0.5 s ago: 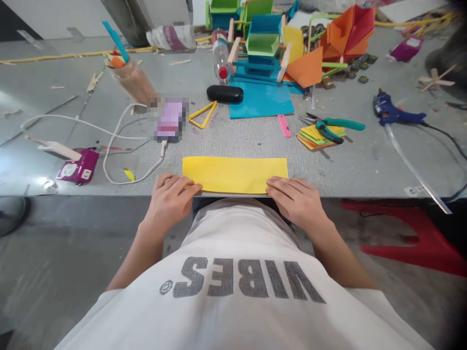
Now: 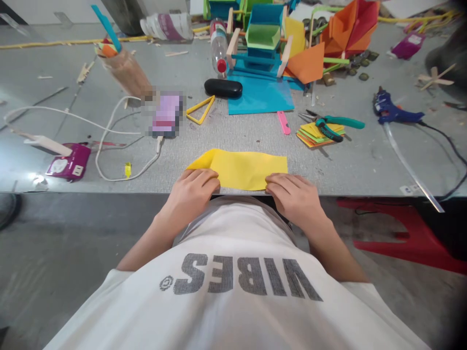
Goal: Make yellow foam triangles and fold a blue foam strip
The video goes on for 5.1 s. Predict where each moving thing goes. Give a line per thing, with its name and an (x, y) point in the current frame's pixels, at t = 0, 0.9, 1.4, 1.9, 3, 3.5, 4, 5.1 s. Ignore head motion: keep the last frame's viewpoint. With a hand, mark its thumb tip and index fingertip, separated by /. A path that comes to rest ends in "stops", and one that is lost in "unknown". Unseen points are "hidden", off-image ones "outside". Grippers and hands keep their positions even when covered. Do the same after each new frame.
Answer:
left hand: (215, 185)/(220, 187) (216, 186)/(215, 191) (209, 182)/(201, 188) (199, 181)/(191, 187) (198, 194)/(209, 190) (207, 199)/(214, 186) (206, 198)/(211, 185) (202, 193)/(202, 192)
right hand: (272, 188)/(265, 190) (274, 184)/(274, 189) (277, 181)/(281, 188) (277, 182)/(282, 188) (291, 181)/(295, 187) (229, 209)/(213, 200) (226, 207)/(215, 190) (279, 198)/(278, 192)

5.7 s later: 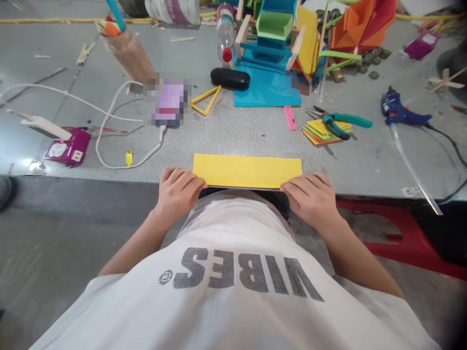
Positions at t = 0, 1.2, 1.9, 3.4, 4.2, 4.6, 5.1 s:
yellow foam strip: (247, 171) (250, 167) (250, 168) (249, 170) (251, 165) (254, 165) (259, 159)
left hand: (203, 183)/(203, 187) (206, 176)/(198, 180) (205, 176)/(198, 181) (204, 177)/(196, 182) (201, 170)/(197, 177) (195, 171)/(201, 170) (252, 222)/(267, 223)
right hand: (283, 187)/(283, 191) (225, 194)/(215, 180) (241, 198)/(235, 181) (290, 180)/(298, 187) (292, 174)/(302, 183) (298, 174)/(306, 181) (302, 173)/(310, 180)

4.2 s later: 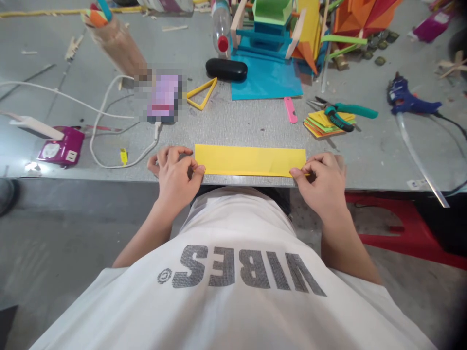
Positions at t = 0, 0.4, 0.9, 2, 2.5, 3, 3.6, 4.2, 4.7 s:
yellow foam strip: (250, 160) (254, 160) (259, 153) (262, 157) (250, 169) stops
left hand: (199, 167)/(196, 173) (192, 168)/(199, 167) (252, 219)/(267, 219) (238, 196)/(247, 168) (230, 183)/(232, 186) (216, 174)/(216, 181) (207, 171)/(204, 178) (202, 173)/(201, 179) (198, 175)/(209, 170)
right hand: (293, 169)/(304, 177) (299, 169)/(308, 175) (303, 167)/(311, 175) (290, 183)/(273, 175) (276, 188)/(268, 190) (281, 179)/(283, 185) (293, 173)/(300, 183) (293, 170)/(308, 182) (294, 169)/(306, 180)

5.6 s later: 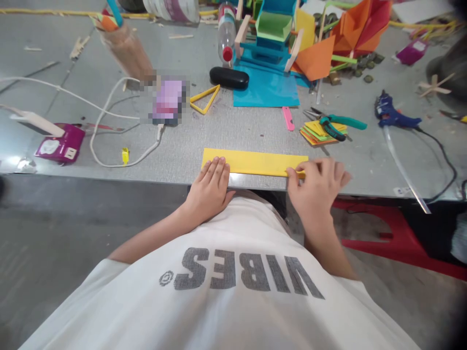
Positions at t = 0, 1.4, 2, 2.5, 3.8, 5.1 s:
yellow foam strip: (255, 163) (254, 169) (251, 175) (252, 175) (249, 167) (249, 174)
left hand: (233, 190)/(231, 165) (234, 186)/(233, 177) (253, 188)/(255, 187) (249, 190)/(258, 185) (249, 196)/(254, 173) (226, 185)/(227, 187)
right hand: (288, 169)/(295, 175) (290, 188)/(289, 184) (286, 191)/(287, 191) (285, 193)/(279, 190) (250, 197)/(250, 175) (283, 191)/(281, 192)

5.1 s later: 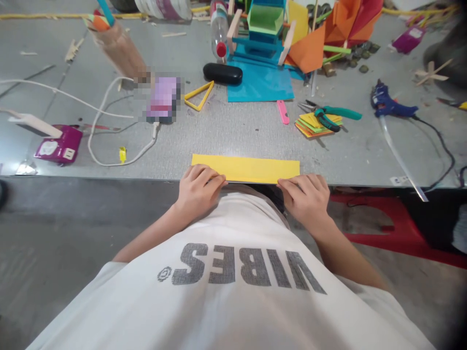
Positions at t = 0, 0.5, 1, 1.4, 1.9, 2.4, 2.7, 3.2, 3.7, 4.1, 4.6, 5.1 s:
left hand: (223, 180)/(224, 182) (211, 169)/(207, 176) (206, 169)/(199, 175) (201, 169)/(200, 171) (219, 183)/(231, 173) (228, 191)/(232, 172) (229, 192)/(233, 172) (229, 191)/(231, 169) (224, 186)/(229, 173) (219, 178)/(218, 183) (205, 169)/(201, 178) (196, 169)/(196, 175)
right hand: (280, 185)/(278, 185) (283, 175)/(284, 181) (283, 171)/(288, 176) (287, 171)/(289, 174) (287, 172)/(289, 175) (292, 173)/(291, 175) (290, 168)/(292, 170) (235, 197)/(231, 172) (281, 186)/(279, 173) (284, 182)/(284, 187) (282, 171)/(294, 178) (283, 170)/(290, 175)

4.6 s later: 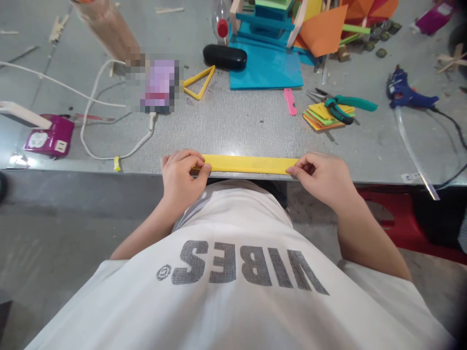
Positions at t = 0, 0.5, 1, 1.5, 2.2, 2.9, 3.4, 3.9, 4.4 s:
left hand: (206, 164)/(202, 173) (196, 163)/(196, 170) (227, 186)/(229, 162) (232, 186)/(236, 162) (227, 177)/(231, 170) (210, 170)/(203, 174) (201, 163)/(193, 169) (198, 167)/(207, 167) (231, 186)/(237, 169)
right hand: (287, 167)/(299, 174) (288, 165)/(295, 171) (291, 166)/(296, 170) (237, 186)/(233, 172) (290, 179)/(290, 174) (292, 170)/(295, 178) (288, 166)/(299, 174) (290, 168)/(294, 166) (255, 183)/(239, 172)

